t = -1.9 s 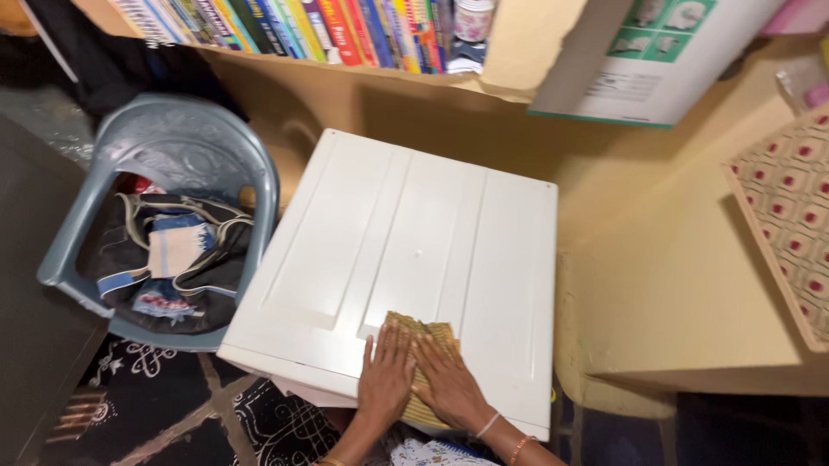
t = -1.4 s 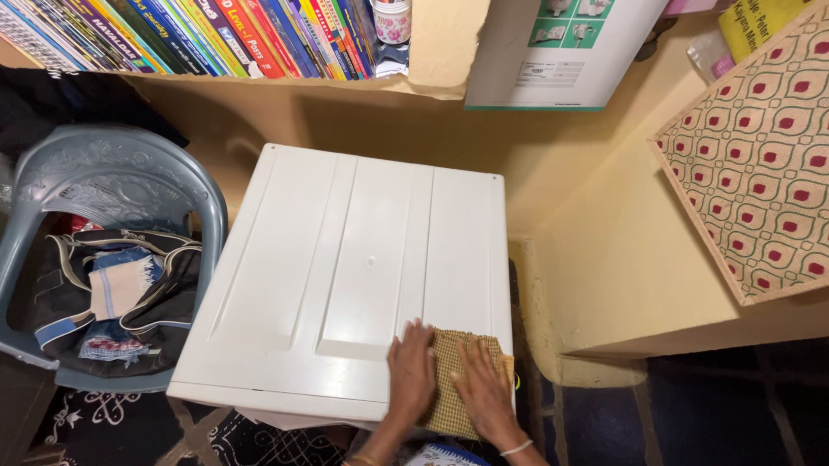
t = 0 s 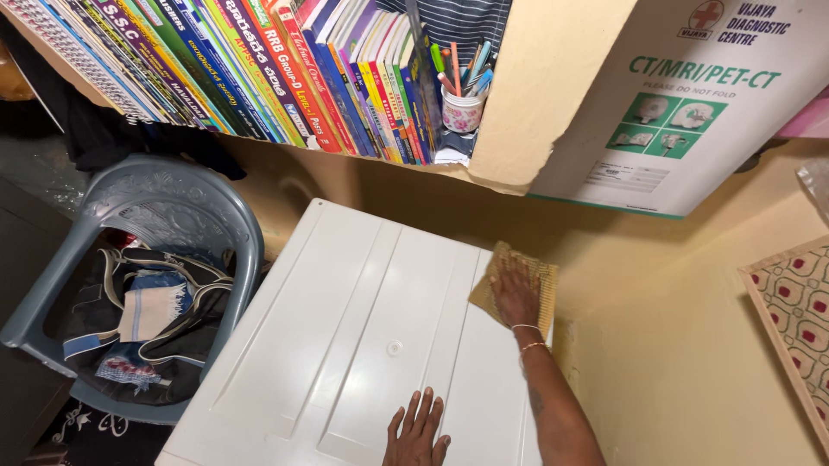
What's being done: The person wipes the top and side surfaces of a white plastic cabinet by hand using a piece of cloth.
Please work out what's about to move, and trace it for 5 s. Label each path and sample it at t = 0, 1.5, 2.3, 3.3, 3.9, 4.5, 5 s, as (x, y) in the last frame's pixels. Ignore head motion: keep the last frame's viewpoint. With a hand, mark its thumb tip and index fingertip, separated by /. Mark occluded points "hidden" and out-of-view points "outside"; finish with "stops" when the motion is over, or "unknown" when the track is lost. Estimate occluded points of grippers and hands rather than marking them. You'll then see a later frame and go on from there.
tan checked cloth: (516, 293) outside outside (366, 419) (297, 456) (294, 374) (257, 393)
left hand: (443, 433)/(435, 400) outside/(446, 463) outside/(403, 435) (362, 409)/(371, 375) (286, 454)/(295, 412) (283, 370)/(290, 337) (244, 387)/(250, 348)
right hand: (492, 277)/(500, 255) outside outside/(414, 450) (348, 436)/(371, 399) outside/(311, 430) (276, 389)/(295, 353) (234, 408)/(253, 369)

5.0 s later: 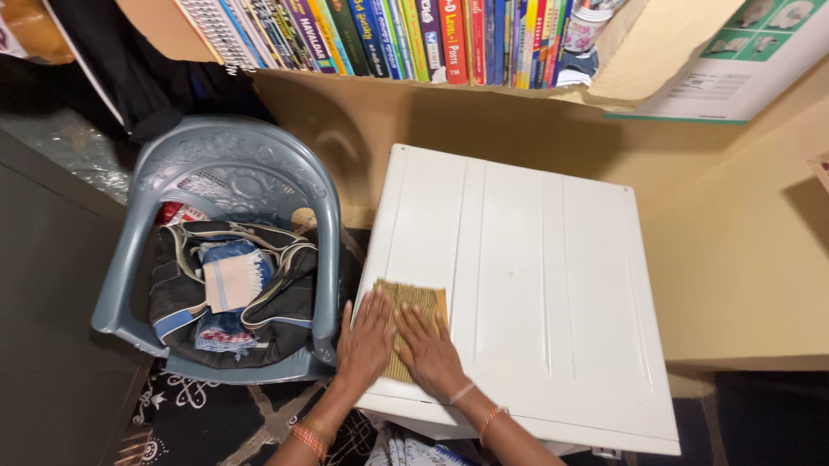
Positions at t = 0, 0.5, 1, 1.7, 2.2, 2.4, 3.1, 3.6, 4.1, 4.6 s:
tan checked cloth: (407, 330) (392, 338) (402, 287) (414, 188) (419, 181) (418, 187) (431, 292) (436, 367) (411, 343) (409, 342)
left hand: (392, 327)/(387, 292) (374, 335)/(361, 303) (387, 286)/(377, 256) (403, 188)/(395, 164) (405, 177)/(398, 155) (404, 185)/(397, 161) (421, 295)/(409, 269) (419, 386)/(403, 361) (331, 322)/(314, 316) (340, 306)/(319, 315)
right hand: (393, 345)/(396, 310) (378, 357)/(382, 321) (391, 304)/(393, 271) (409, 201)/(410, 174) (410, 191)/(412, 167) (408, 200)/(411, 173) (426, 305)/(422, 277) (432, 390)/(428, 353) (401, 357)/(411, 326) (397, 357)/(407, 327)

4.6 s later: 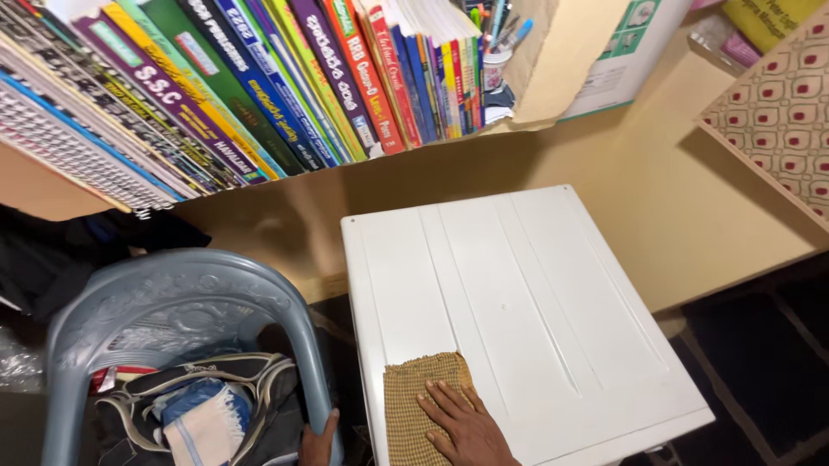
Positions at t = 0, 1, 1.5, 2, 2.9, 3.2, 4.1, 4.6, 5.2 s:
tan checked cloth: (431, 412) (425, 400) (431, 393) (417, 396) (464, 435) (485, 432) (492, 409) (480, 432) (465, 444)
grey-blue plastic chair: (194, 382) outside outside hidden hidden hidden hidden hidden hidden
left hand: (340, 399)/(319, 417) outside outside outside (391, 443)/(370, 428) (411, 437)/(390, 424) (424, 407)/(389, 400) (419, 418)/(399, 404) (392, 422)/(386, 408)
right hand: (426, 434)/(422, 397) (424, 417)/(417, 381) (433, 408)/(421, 374) (417, 413)/(409, 378) outside/(481, 437) outside/(503, 433) (520, 461)/(500, 404) (445, 448)/(444, 401) outside/(421, 433)

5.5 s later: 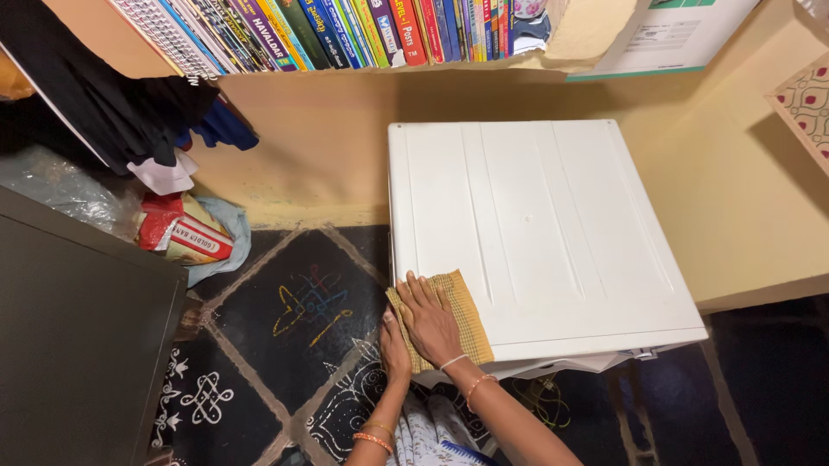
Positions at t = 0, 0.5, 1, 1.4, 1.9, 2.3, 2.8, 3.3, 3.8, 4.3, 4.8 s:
tan checked cloth: (440, 322) (439, 321) (430, 323) (423, 278) (421, 295) (436, 339) (436, 320) (433, 297) (425, 234) (424, 182) (428, 155)
left hand: (389, 311)/(393, 304) (417, 304)/(406, 284) (429, 329)/(414, 302) (418, 274)/(411, 252) (414, 293)/(406, 268) (422, 346)/(412, 314) (420, 285)/(416, 256) (396, 305)/(393, 292) (417, 248)/(391, 238) (433, 250)/(408, 234) (430, 251)/(410, 234)
right hand: (400, 310)/(401, 280) (428, 317)/(436, 287) (424, 332)/(425, 300) (418, 281)/(420, 250) (415, 291)/(421, 265) (431, 341)/(435, 315) (422, 288)/(426, 268) (405, 303)/(413, 274) (410, 236)/(410, 212) (409, 180)/(409, 160) (421, 154)/(419, 134)

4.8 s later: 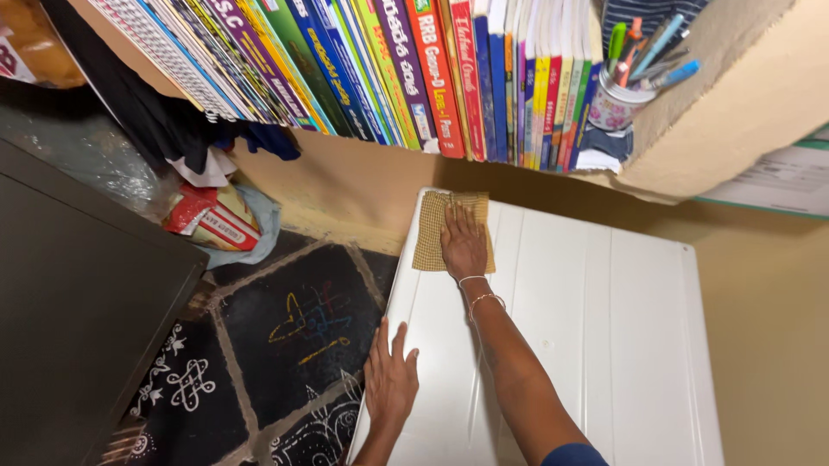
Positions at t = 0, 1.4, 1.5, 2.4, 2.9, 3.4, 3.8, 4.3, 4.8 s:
tan checked cloth: (452, 233) (525, 399) (531, 427) (542, 367) (553, 318) outside (615, 432) (603, 306) (598, 257)
left hand: (415, 353)/(399, 326) (413, 372)/(409, 341) (438, 387)/(439, 359) (511, 428)/(496, 390) (517, 430)/(498, 393) (520, 434)/(497, 390) (517, 432)/(494, 389) stops
right hand: (443, 230)/(449, 207) (511, 393)/(522, 363) (516, 416)/(526, 386) (525, 363)/(532, 331) (537, 316)/(537, 287) outside/(592, 451) (604, 429)/(617, 394) (588, 299)/(604, 274) (586, 251)/(598, 226)

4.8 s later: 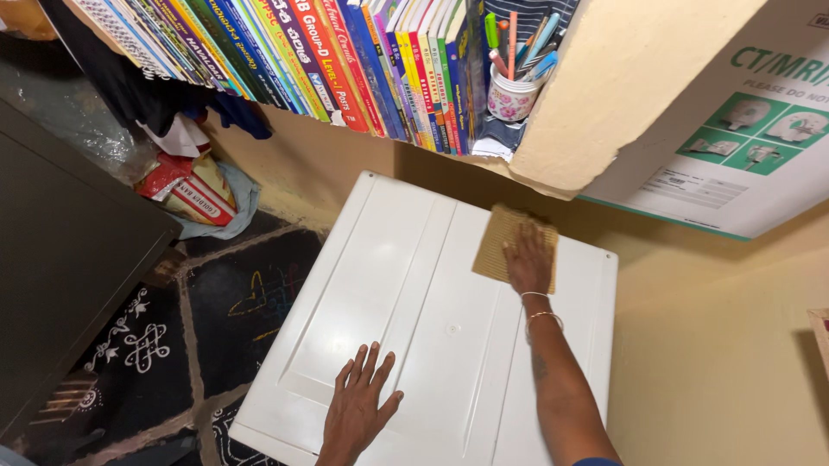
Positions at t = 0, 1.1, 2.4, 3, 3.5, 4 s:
tan checked cloth: (517, 250) (547, 454) (500, 251) (375, 220) (457, 222) (580, 281)
left hand: (400, 394)/(390, 352) (396, 401)/(385, 359) (405, 396)/(395, 357) (416, 374)/(411, 347) (415, 394)/(405, 359) (405, 402)/(395, 364)
right hand: (505, 242)/(521, 220) (531, 452)/(551, 418) (483, 245)/(501, 226) (353, 219)/(365, 192) (444, 218)/(456, 198) (573, 270)/(602, 257)

